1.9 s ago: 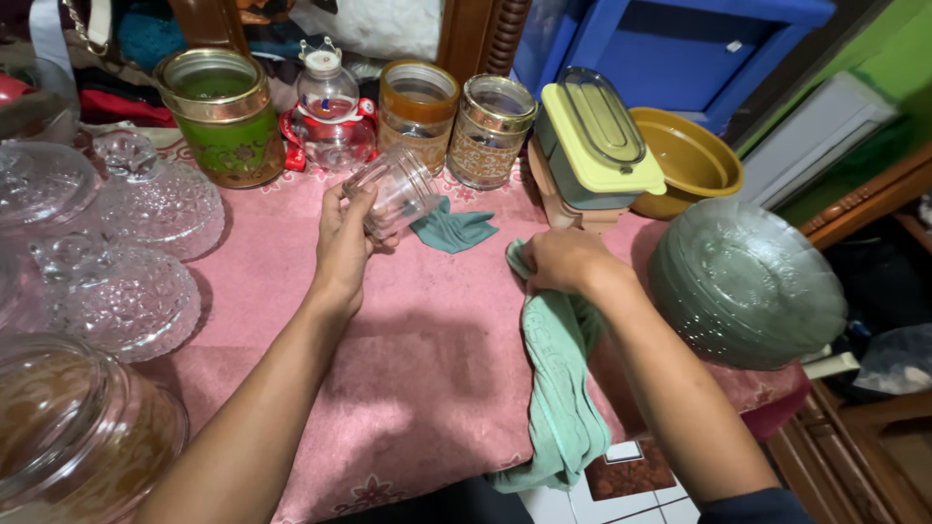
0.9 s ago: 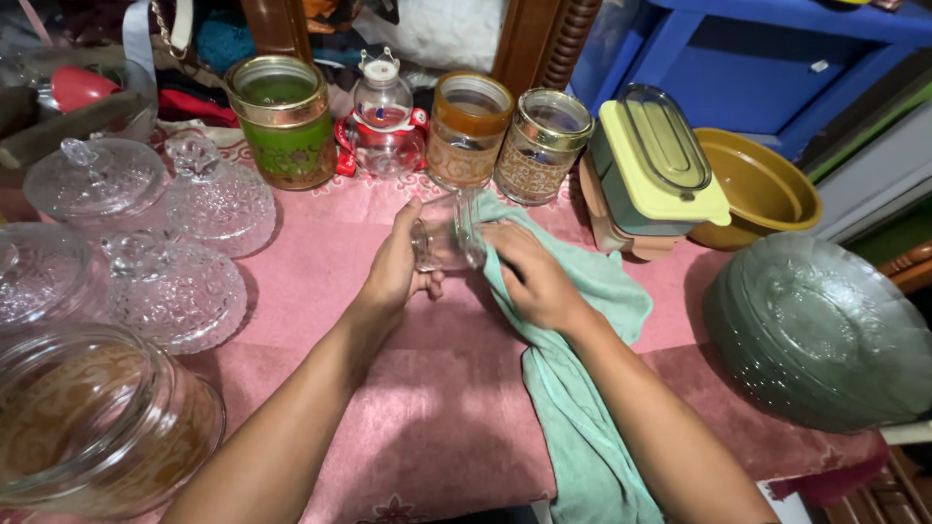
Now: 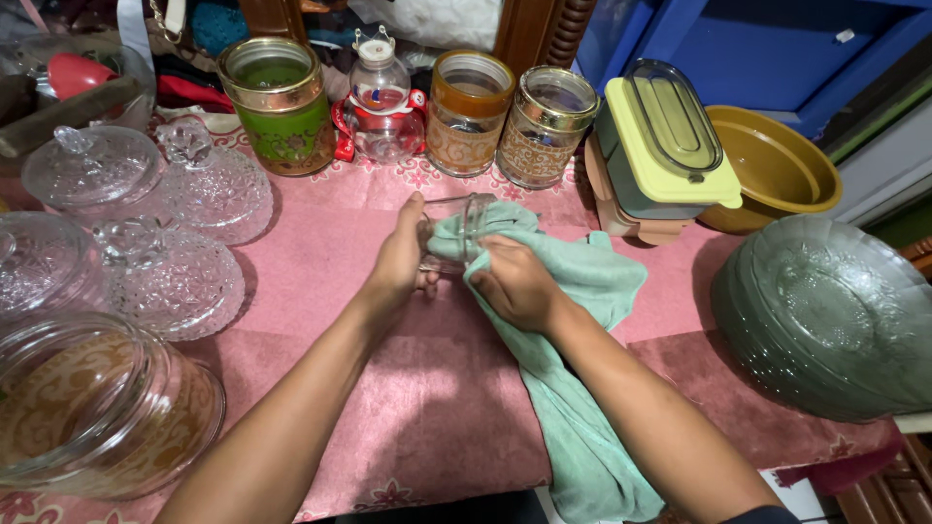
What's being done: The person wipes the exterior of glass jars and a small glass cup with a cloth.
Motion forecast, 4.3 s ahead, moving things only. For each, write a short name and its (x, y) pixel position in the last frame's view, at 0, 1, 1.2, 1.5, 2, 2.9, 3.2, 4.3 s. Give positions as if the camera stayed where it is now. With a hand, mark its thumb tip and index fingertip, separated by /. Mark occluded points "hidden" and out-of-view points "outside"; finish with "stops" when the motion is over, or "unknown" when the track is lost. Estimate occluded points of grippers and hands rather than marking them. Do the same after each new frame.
small clear glass jar: (457, 233) (480, 232) (483, 231) (461, 233) (480, 234) (466, 231) (483, 235) (455, 240)
left hand: (414, 198)/(454, 241) (467, 230)/(453, 190) (472, 232)/(453, 181) (433, 205)/(468, 224) (459, 217)/(435, 175) (451, 217)/(455, 212) (490, 269)/(466, 191) (458, 239)/(415, 157)
right hand: (471, 274)/(468, 267) (523, 225)/(509, 248) (524, 221)/(511, 244) (478, 263)/(472, 263) (508, 231)/(492, 255) (496, 242)/(474, 251) (526, 214)/(506, 231) (482, 247)/(488, 185)

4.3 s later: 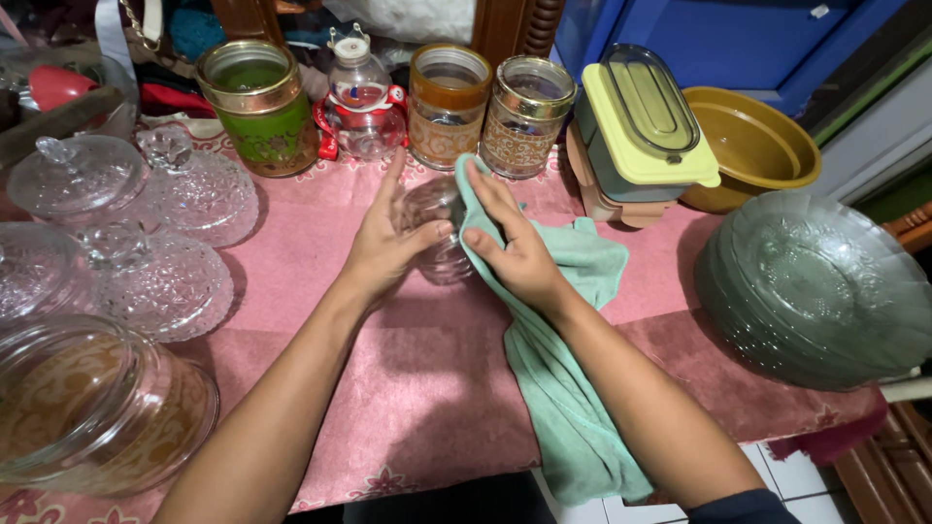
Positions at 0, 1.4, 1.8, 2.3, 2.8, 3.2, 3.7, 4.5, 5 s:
small clear glass jar: (441, 230) (407, 211) (412, 215) (465, 257) (439, 228) (448, 239) (451, 245) (433, 220) (446, 228)
large mint green cloth: (553, 342) (533, 347) (541, 357) (550, 356) (556, 363) (548, 352) (546, 356) stops
left hand: (444, 229)/(399, 149) (403, 186)/(406, 162) (428, 205)/(415, 174) (480, 268)/(472, 214) (435, 206)/(430, 186) (430, 220)/(439, 192) (453, 236)/(445, 202) (386, 198)/(444, 186) (444, 211)/(436, 190)
right hand: (468, 236)/(471, 174) (429, 233)/(423, 180) (441, 233)/(441, 185) (476, 226)/(462, 208) (465, 220)/(454, 185) (475, 217)/(459, 212) (476, 214)/(462, 195) (439, 235)/(439, 181) (462, 211)/(458, 190)

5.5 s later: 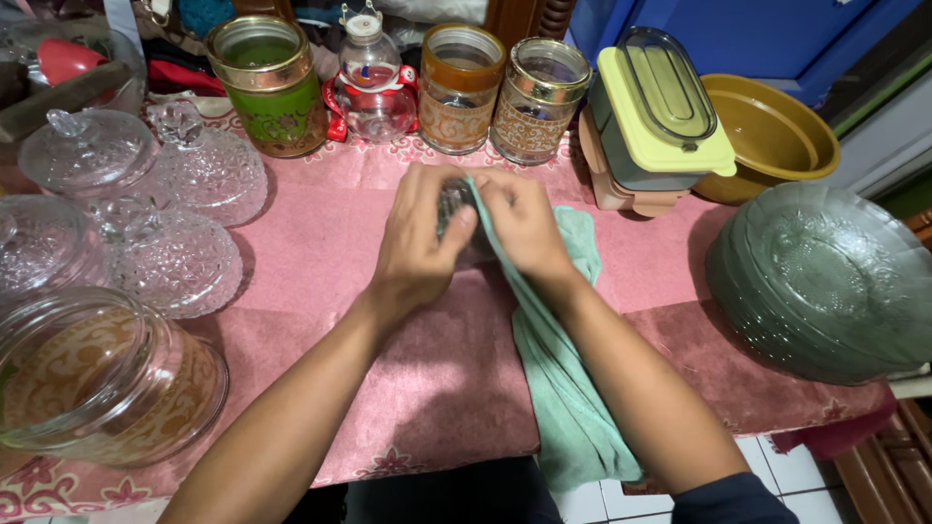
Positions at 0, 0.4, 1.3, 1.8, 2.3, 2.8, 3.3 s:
small clear glass jar: (463, 218) (476, 214) (469, 217) (444, 217) (414, 210) (456, 224) (424, 214)
left hand: (455, 203)/(449, 173) (461, 215)/(457, 169) (470, 231)/(466, 182) (429, 184)/(434, 175) (393, 168)/(393, 168) (460, 205)/(442, 176) (405, 175)/(400, 168)
right hand: (484, 180)/(463, 174) (514, 158)/(459, 183) (517, 167)/(481, 193) (465, 210)/(465, 181) (437, 237)/(438, 185) (485, 187)/(466, 184) (441, 227)/(430, 175)

